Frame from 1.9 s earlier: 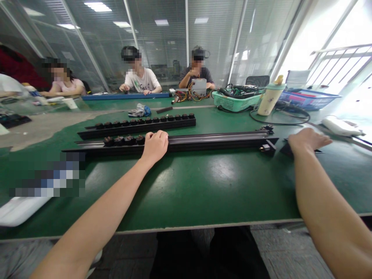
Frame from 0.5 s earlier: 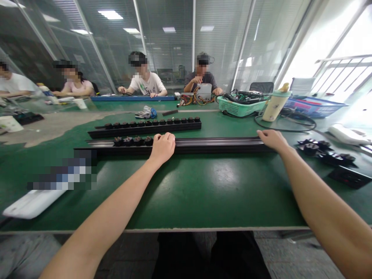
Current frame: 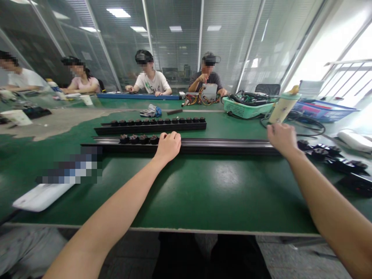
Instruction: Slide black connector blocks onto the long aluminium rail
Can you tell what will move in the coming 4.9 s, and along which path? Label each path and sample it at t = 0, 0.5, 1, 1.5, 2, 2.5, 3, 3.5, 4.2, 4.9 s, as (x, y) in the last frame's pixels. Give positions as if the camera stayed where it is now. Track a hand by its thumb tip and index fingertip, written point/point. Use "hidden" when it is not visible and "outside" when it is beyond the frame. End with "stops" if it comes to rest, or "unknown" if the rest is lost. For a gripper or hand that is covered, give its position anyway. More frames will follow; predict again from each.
black connector block: hidden hidden (173, 140) (173, 140) (174, 141) (176, 141) (177, 141) (177, 141) (179, 140) (182, 140)
left hand: (179, 139)/(180, 140) (169, 133)/(169, 133) (167, 134)/(166, 138) stops
right hand: (258, 128)/(259, 130) (173, 140)/(170, 141) (170, 140)/(168, 142) (173, 141)/(171, 143) (175, 140)/(172, 142) (177, 140)/(175, 142) (178, 140)/(176, 142) (178, 141)/(176, 142) (180, 141)/(178, 143) (182, 141)/(180, 141)

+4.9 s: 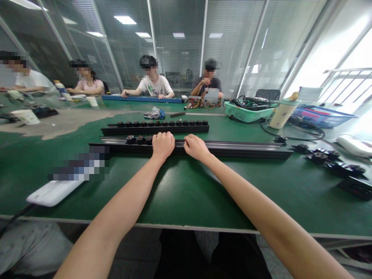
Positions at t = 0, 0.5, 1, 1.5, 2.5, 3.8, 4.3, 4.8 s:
black connector block: (186, 142) (188, 142) (189, 142) (190, 142) (192, 143) (197, 143) (199, 142) (201, 143)
right hand: (186, 142)/(184, 143) (188, 143)/(182, 140) (190, 143)/(183, 143) (192, 144)/(184, 143) (194, 144)/(186, 143) (196, 143)/(190, 144) (198, 143)/(193, 144) (200, 143)/(195, 144)

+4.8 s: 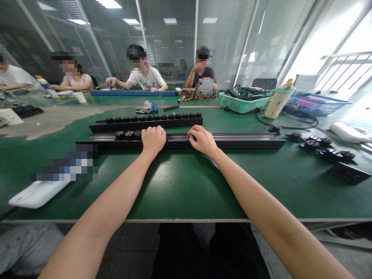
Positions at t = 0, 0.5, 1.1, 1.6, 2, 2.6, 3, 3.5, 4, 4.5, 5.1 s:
black connector block: (192, 136) (193, 136) (195, 135) (198, 135) (198, 134) (200, 134) (200, 133) (202, 133) (202, 134) (202, 134) hidden
right hand: (191, 136)/(187, 138) (192, 135)/(189, 137) (194, 133)/(192, 136) (196, 132)/(194, 135) (195, 133)/(197, 135) (196, 133)/(199, 132) (198, 133)/(200, 132) (200, 133)/(202, 131) (201, 133)/(202, 131) (203, 132)/(203, 132) (205, 132)/(206, 132)

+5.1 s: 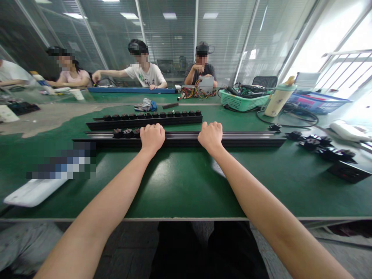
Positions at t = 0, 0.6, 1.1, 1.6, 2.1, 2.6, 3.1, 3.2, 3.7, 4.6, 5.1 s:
right hand: (205, 130)/(205, 130) (207, 130)/(208, 130) (207, 130)/(209, 130) (207, 131)/(210, 130) (208, 131)/(211, 129) (210, 132)/(213, 129) (210, 132)/(214, 129) (211, 132)/(215, 129) (215, 131)/(218, 128) (223, 131)/(224, 129) (223, 132)/(224, 129)

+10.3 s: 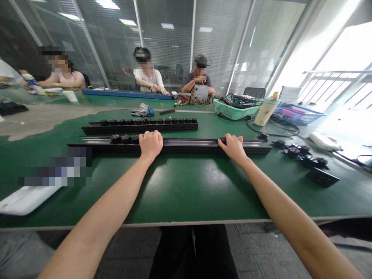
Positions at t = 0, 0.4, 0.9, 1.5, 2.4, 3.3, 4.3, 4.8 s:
black connector block: (224, 140) (224, 140) (226, 139) (230, 140) stops
right hand: (220, 140)/(223, 141) (219, 139)/(222, 141) (221, 139)/(224, 141) (225, 139)/(228, 141) (225, 139)/(228, 141) (226, 139)/(230, 141) stops

